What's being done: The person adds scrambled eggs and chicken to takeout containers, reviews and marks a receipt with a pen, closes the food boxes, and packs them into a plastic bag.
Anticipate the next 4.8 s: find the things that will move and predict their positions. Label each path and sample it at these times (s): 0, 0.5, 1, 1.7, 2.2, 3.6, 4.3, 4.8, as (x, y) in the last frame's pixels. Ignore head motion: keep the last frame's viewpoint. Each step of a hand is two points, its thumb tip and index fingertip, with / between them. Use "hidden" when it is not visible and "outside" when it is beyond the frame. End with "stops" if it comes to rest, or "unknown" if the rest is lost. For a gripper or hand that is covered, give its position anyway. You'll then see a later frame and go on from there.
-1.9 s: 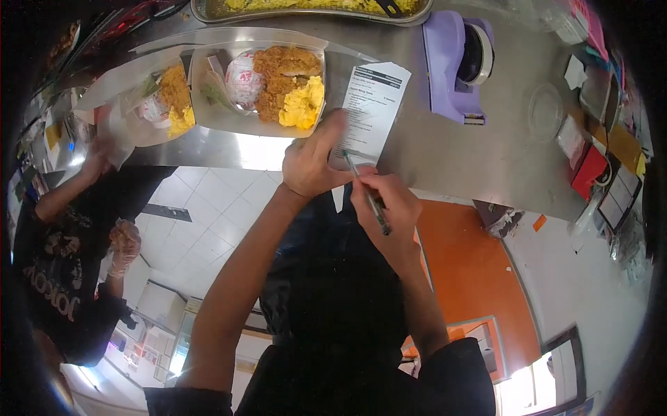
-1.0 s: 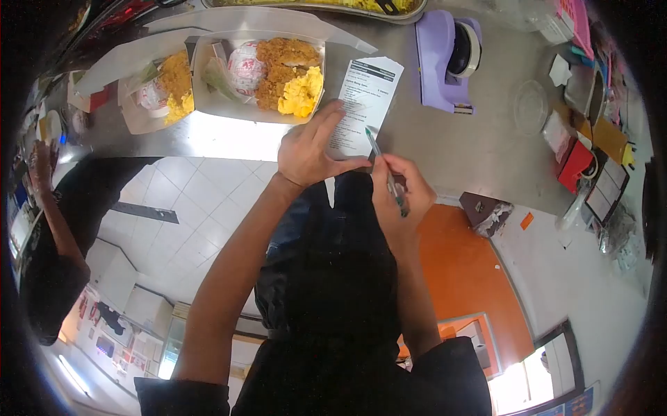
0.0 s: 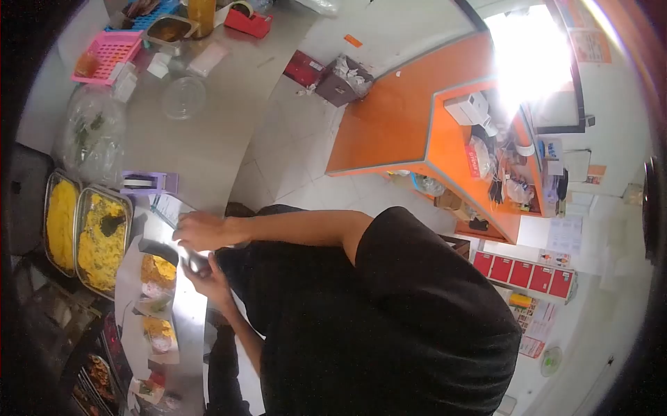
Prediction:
orange Mang Katsu takeout box: (158, 281) (157, 285) (167, 265) (172, 260) (173, 269) (171, 279) (174, 270) (171, 266)
left hand: (209, 252)/(184, 254) (172, 315)/(176, 301) (155, 295)/(153, 285) (184, 294)/(170, 309) (168, 309)/(156, 319) (181, 318)/(157, 334) (172, 306)/(156, 323) (164, 306)/(155, 316)
right hand: (187, 243)/(173, 235) (130, 263)/(120, 256) (180, 287)/(163, 264) (158, 266)/(167, 237) (171, 256)/(166, 239) (186, 268)/(168, 241) (175, 256)/(171, 241) (166, 248)/(166, 237)

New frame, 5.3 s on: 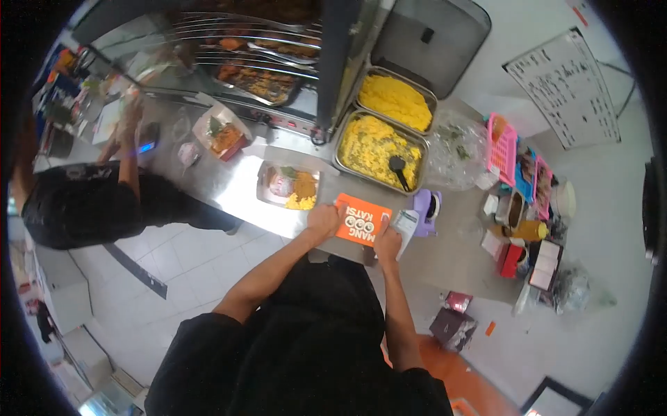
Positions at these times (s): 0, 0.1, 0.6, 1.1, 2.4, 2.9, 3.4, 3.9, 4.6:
orange Mang Katsu takeout box: (362, 220) (363, 221) (371, 226) (357, 225) (359, 223) (419, 250) (442, 255) stops
orange Mang Katsu takeout box: (289, 186) (289, 186) (289, 186) (289, 186) (289, 186) (289, 186) (303, 199) (318, 216) (329, 220)
left hand: (346, 210)/(333, 212) (347, 210)/(335, 210) (366, 229)/(358, 200) (358, 207)/(358, 202) (362, 210)/(366, 203) (262, 183)/(252, 175) (284, 169)/(286, 165) (282, 195)/(276, 189) (310, 223)/(291, 200)
right hand: (381, 217)/(382, 227) (380, 218)/(384, 224) (370, 215)/(382, 208) (438, 222)/(437, 225) (364, 228)/(385, 202) (416, 267)/(446, 242) (431, 246)/(450, 240) (312, 205)/(328, 178) (349, 228)/(351, 223)

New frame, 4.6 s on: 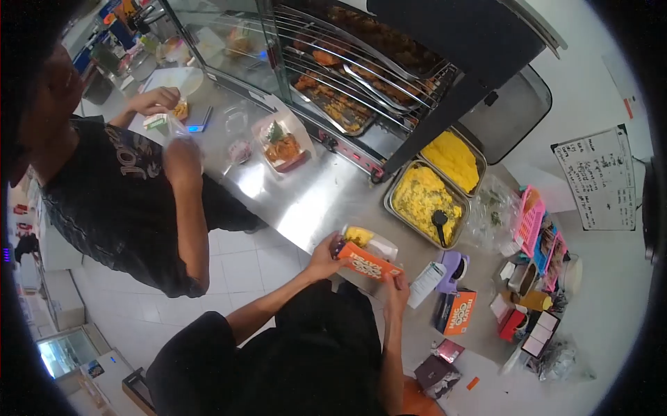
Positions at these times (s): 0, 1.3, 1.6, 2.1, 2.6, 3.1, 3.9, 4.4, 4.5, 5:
orange Mang Katsu takeout box: (368, 257) (369, 255) (369, 255) (371, 256) (373, 257) (367, 257) (452, 303) (470, 315) stops
left hand: (351, 257)/(336, 229) (362, 240)/(360, 225) (360, 232)/(360, 229) (371, 234)/(368, 231) (373, 241)/(377, 236) (372, 245)/(380, 233) (404, 284)/(407, 279) (423, 288)/(424, 263) (418, 286)/(417, 261) (411, 253)/(402, 242)
right hand: (387, 270)/(388, 265) (394, 244)/(397, 244) (451, 281)/(451, 282) (455, 287)/(452, 285) (440, 300)/(442, 299) (380, 231)/(389, 229) (441, 315)/(473, 302) (459, 308)/(470, 306) (452, 303)/(461, 301) (439, 289)/(455, 286)

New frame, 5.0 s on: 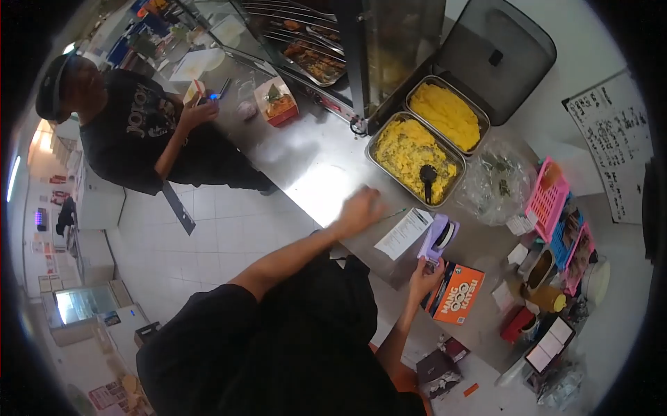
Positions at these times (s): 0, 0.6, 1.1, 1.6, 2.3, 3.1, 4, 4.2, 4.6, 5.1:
white takeout box with red logo: (276, 103) (273, 106) (285, 148) (306, 167) (312, 176) (302, 174) (324, 184) (327, 189) stops
left hand: (383, 202)/(374, 190) (285, 119)/(286, 120) (263, 168)/(267, 172) (288, 153)/(285, 148) (294, 160)/(292, 157) (291, 194)/(295, 150) (311, 167)/(313, 163) (317, 166)/(320, 164) stops
right hand: (422, 254)/(443, 255) (395, 247)/(418, 245) (283, 128)/(301, 112) (307, 170)/(323, 177) (328, 174)/(332, 185) (302, 172)/(320, 159) (360, 203)/(365, 201) (405, 238)/(413, 238) (435, 248)/(449, 257) (423, 261)/(428, 256)

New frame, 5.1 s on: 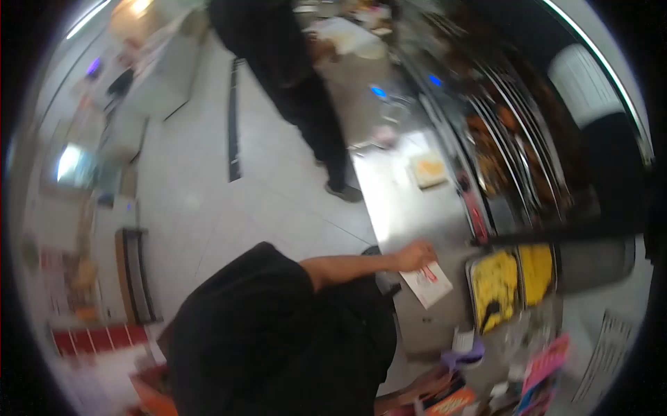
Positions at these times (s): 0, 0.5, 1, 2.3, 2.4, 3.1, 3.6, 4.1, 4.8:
paper receipt: (463, 340) (463, 340) (463, 340) (444, 291) (434, 279) (442, 185) (422, 196) (435, 192) (459, 291)
small white and yellow food box: (427, 172) (427, 172) (427, 172) (427, 172) (427, 172) (427, 172) (427, 172) (423, 213) (430, 313)
left hand: (432, 259)/(434, 259) (430, 272)/(441, 265) (430, 272)/(438, 265) (443, 291)/(453, 279) (431, 275)/(441, 263) (435, 181)/(444, 174) (415, 195)/(422, 188) (423, 206)/(422, 199) (448, 288)/(441, 291)
right hand: (445, 366)/(449, 363) (441, 327)/(446, 324) (448, 265)/(454, 263) (430, 366)/(427, 365) (429, 361)/(427, 361) (426, 269)/(442, 261) (428, 253)/(444, 246) (432, 201)/(459, 210) (435, 314)/(455, 313)

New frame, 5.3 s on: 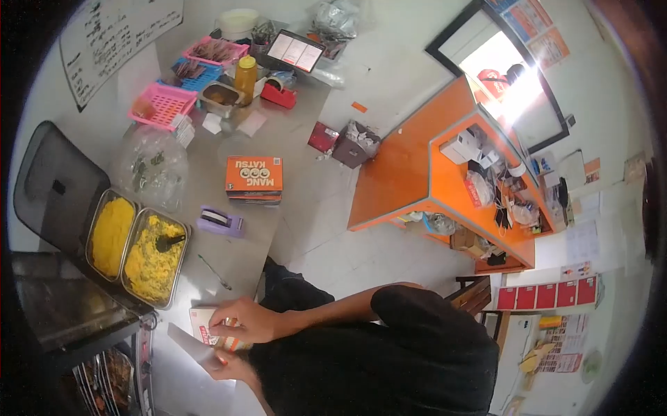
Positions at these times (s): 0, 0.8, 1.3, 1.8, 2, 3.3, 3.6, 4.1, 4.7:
paper receipt: (194, 347) (204, 293) (222, 280) (181, 355) (184, 353) (201, 339) stops
small white and yellow food box: (229, 335) (253, 320) (256, 321) (219, 338) (207, 337) (211, 326) stops
left hand: (211, 343)/(210, 343) (224, 304)/(207, 290) (228, 303)/(207, 281) (191, 343)/(179, 352) (197, 348)/(184, 361) (213, 345)/(196, 346) (216, 341)/(194, 347) (215, 340)/(194, 348) (206, 337)/(193, 346)
right hand: (216, 330)/(216, 324) (250, 320)/(248, 310) (253, 306)/(259, 306) (220, 334)/(202, 318) (208, 338)/(196, 320) (253, 228)/(255, 228) (197, 316)/(197, 315) (207, 296)/(199, 282) (247, 227)/(247, 228)

